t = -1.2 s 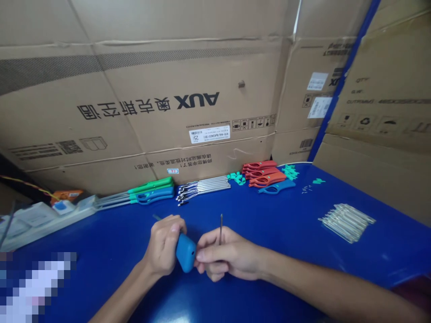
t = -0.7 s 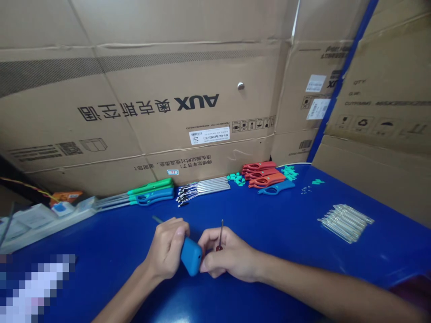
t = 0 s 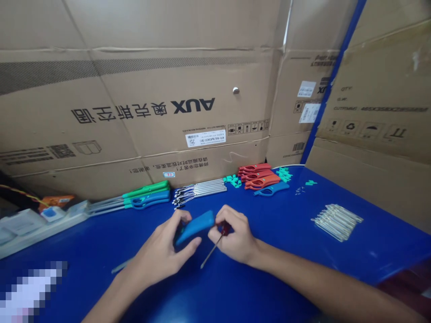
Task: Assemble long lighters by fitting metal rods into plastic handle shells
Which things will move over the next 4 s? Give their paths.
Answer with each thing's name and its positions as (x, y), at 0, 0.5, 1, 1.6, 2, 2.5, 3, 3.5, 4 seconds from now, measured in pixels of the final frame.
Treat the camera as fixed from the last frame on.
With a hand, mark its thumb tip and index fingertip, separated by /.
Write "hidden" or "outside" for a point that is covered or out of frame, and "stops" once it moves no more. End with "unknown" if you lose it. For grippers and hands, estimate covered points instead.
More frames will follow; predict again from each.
small red-handled screwdriver: (215, 245) (208, 240) (212, 258) (234, 224) (236, 203) (208, 252) (258, 180) (296, 176) (226, 202)
blue lighter handle shell: (197, 227) (203, 224) (200, 238) (200, 255) (196, 228) (198, 237) (201, 229) (212, 238) (205, 239)
metal lighter rod with wires: (121, 266) (106, 282) (125, 231) (134, 253) (125, 303) (143, 305) (121, 267) (127, 269) hidden
green plastic collar: hidden hidden (153, 234) (155, 252) (157, 266) (160, 286) hidden hidden hidden
green plastic trigger: hidden hidden hidden hidden hidden hidden (183, 237) (197, 241) (193, 242)
left hand: (196, 235)/(192, 226) (197, 233)/(200, 223) (188, 241)/(199, 232) (194, 241)/(196, 257) (200, 242)/(198, 229) (200, 251)/(196, 242) (196, 235)/(197, 227) (203, 243)/(205, 238) (186, 258)/(188, 240)
right hand: (216, 227)/(220, 231) (219, 224)/(218, 228) (218, 237)/(216, 241) (220, 256)/(217, 244) (213, 222)/(219, 217) (217, 231)/(216, 237) (253, 188)/(252, 189) (304, 187)/(303, 189) (226, 205)/(231, 212)

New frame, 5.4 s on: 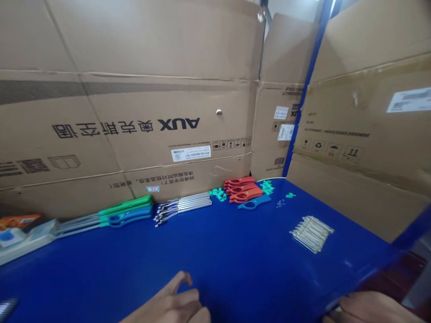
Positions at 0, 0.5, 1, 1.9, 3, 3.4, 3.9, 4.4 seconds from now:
small red-handled screwdriver: hidden hidden (325, 292) (193, 279) (194, 286) (208, 233) (201, 280) (205, 287)
blue lighter handle shell: hidden hidden (309, 267) (185, 260) (188, 274) (203, 269) (192, 277) (189, 282)
blue handle shell cover half: hidden hidden hidden hidden hidden (208, 230) (225, 235) (225, 235)
metal lighter rod with wires: hidden hidden (259, 239) hidden hidden (159, 284) (89, 312) (90, 311)
green plastic collar: hidden (189, 248) (209, 198) hidden hidden hidden hidden hidden
green plastic trigger: hidden hidden hidden hidden hidden (187, 274) (180, 280) hidden
clear lighter fuel tank: hidden hidden hidden hidden hidden (211, 260) (204, 268) hidden

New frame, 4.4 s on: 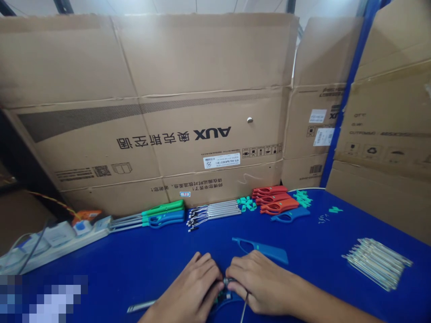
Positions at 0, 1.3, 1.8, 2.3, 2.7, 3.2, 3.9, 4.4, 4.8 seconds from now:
small red-handled screwdriver: (245, 305) (363, 250) (369, 250) (358, 243) (379, 230) (336, 226) (227, 296) (234, 289) (231, 292)
blue lighter handle shell: (228, 296) (238, 294) (238, 293) (237, 293) (236, 297) (241, 291) (225, 281) (227, 284) (233, 282)
metal lighter rod with wires: (143, 306) (148, 300) (144, 301) (142, 301) hidden hidden (212, 275) stops
green plastic trigger: hidden hidden (218, 299) (217, 298) (215, 299) (223, 290) (231, 272) (225, 281) (218, 289)
clear lighter fuel tank: hidden (363, 259) (374, 258) (366, 257) hidden hidden hidden hidden hidden
left hand: (219, 285)/(219, 292) (225, 284)/(221, 291) (223, 280)/(217, 291) (220, 285)/(218, 292) (205, 294)/(209, 282) (209, 287)/(212, 290) (209, 277)/(211, 282) stops
right hand: (233, 288)/(234, 286) (362, 253)/(351, 244) (366, 251)/(353, 248) (353, 240)/(343, 239) (374, 226)/(372, 233) (336, 221)/(333, 221) (230, 273)/(227, 274) (236, 270)/(215, 256) (228, 292)/(227, 264)

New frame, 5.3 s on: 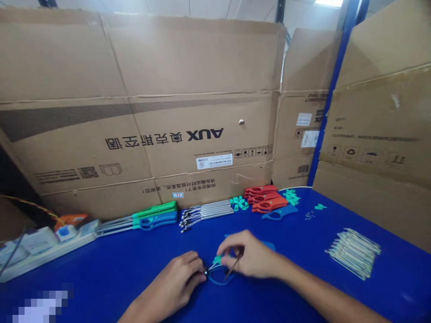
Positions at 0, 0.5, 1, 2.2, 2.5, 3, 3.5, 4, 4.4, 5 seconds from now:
small red-handled screwdriver: (234, 266) (298, 193) (261, 206) (225, 279) (228, 264) (227, 269) (226, 267) (228, 267) (232, 227) (223, 224)
blue lighter handle shell: (223, 274) (238, 275) (233, 267) (222, 273) stops
metal lighter rod with wires: (205, 273) (201, 269) (201, 255) (168, 226) (193, 240) (202, 242) (206, 243) (208, 243) (211, 221) (208, 221)
left hand: (203, 273)/(203, 281) (203, 271)/(202, 278) (198, 259)/(203, 259) (168, 230)/(163, 223) (178, 228)/(173, 225) (186, 235)/(182, 227) (183, 234)/(185, 227) (184, 235)/(186, 233) (197, 235)/(193, 230) (187, 236)/(190, 236)
right hand: (223, 260)/(217, 256) (297, 197)/(298, 197) (254, 207)/(254, 211) (225, 276)/(230, 272) (223, 256)/(221, 245) (222, 259)/(219, 255) (223, 260)/(227, 253) (219, 262)/(229, 255) (230, 224)/(232, 224) (226, 219)/(225, 221)

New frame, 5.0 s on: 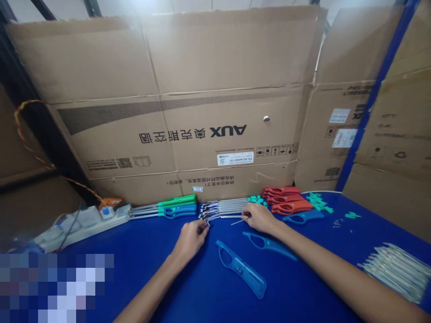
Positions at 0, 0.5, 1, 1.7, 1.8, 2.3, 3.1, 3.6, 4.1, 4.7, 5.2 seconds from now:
small red-handled screwdriver: (241, 221) (236, 218) (236, 218) (236, 218) (236, 217) (237, 218) (269, 244) (267, 253) (270, 238) (254, 269) (252, 267)
blue lighter handle shell: (242, 269) (242, 269) (242, 269) (242, 269) (242, 269) (242, 269) (246, 282) (246, 265) (245, 265) (240, 266) (239, 266)
blue handle shell cover half: (271, 246) (271, 246) (271, 246) (271, 246) (271, 246) (271, 246) (262, 242) (264, 247) (252, 244) (243, 261) (242, 261)
left hand: (207, 228)/(209, 228) (200, 220)/(203, 221) (210, 212)/(213, 210) (218, 217)/(217, 216) (216, 222)/(215, 216) (207, 218)/(208, 219) (216, 269)/(225, 256) (216, 264)/(221, 254) (218, 260)/(222, 241) (216, 259)/(220, 251) (217, 259)/(219, 258)
right hand: (244, 216)/(244, 218) (242, 213)/(241, 215) (244, 213)/(241, 216) (244, 213)/(241, 215) (244, 213)/(241, 215) (242, 213)/(241, 216) (275, 253)/(265, 241) (274, 264)/(267, 244) (270, 256)/(262, 244) (261, 277)/(253, 261) (262, 277)/(255, 262)

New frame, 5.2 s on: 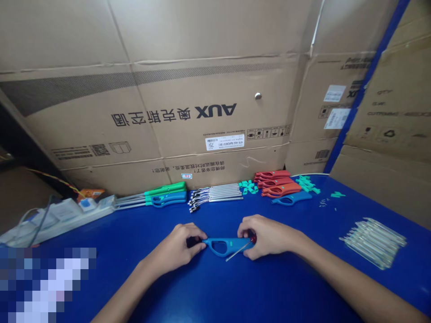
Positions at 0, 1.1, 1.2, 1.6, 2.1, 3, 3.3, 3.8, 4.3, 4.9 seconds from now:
small red-handled screwdriver: (240, 249) (257, 271) (257, 263) (243, 277) (280, 222) (283, 203) (281, 203) (276, 194) (242, 217) (245, 215)
blue lighter handle shell: (228, 249) (232, 241) (233, 239) (236, 248) (285, 205) (293, 199) (289, 198) (294, 199) stops
blue handle shell cover half: (229, 245) (233, 241) (234, 238) (236, 248) (285, 204) (293, 198) (289, 197) (294, 197) stops
blue long lighter with green trigger: (168, 198) (168, 198) (168, 198) (168, 198) (168, 198) (168, 198) (168, 198) (168, 198) (166, 199) (218, 241)
left hand: (205, 244)/(208, 243) (209, 238)/(214, 237) (210, 237)/(214, 235) (221, 246)/(223, 247) (222, 253)/(224, 226) (225, 260)/(229, 264) (224, 259)/(229, 264) (192, 221)/(192, 218) (156, 204)/(158, 203) (197, 234)/(207, 239)
right hand: (250, 257)/(244, 244) (259, 248)/(252, 245) (261, 245)/(255, 247) (246, 257)/(242, 249) (294, 215)/(281, 214) (292, 202)/(290, 204) (289, 203)/(288, 206) (274, 201)/(276, 193) (238, 219)/(241, 215) (251, 218)/(249, 209)

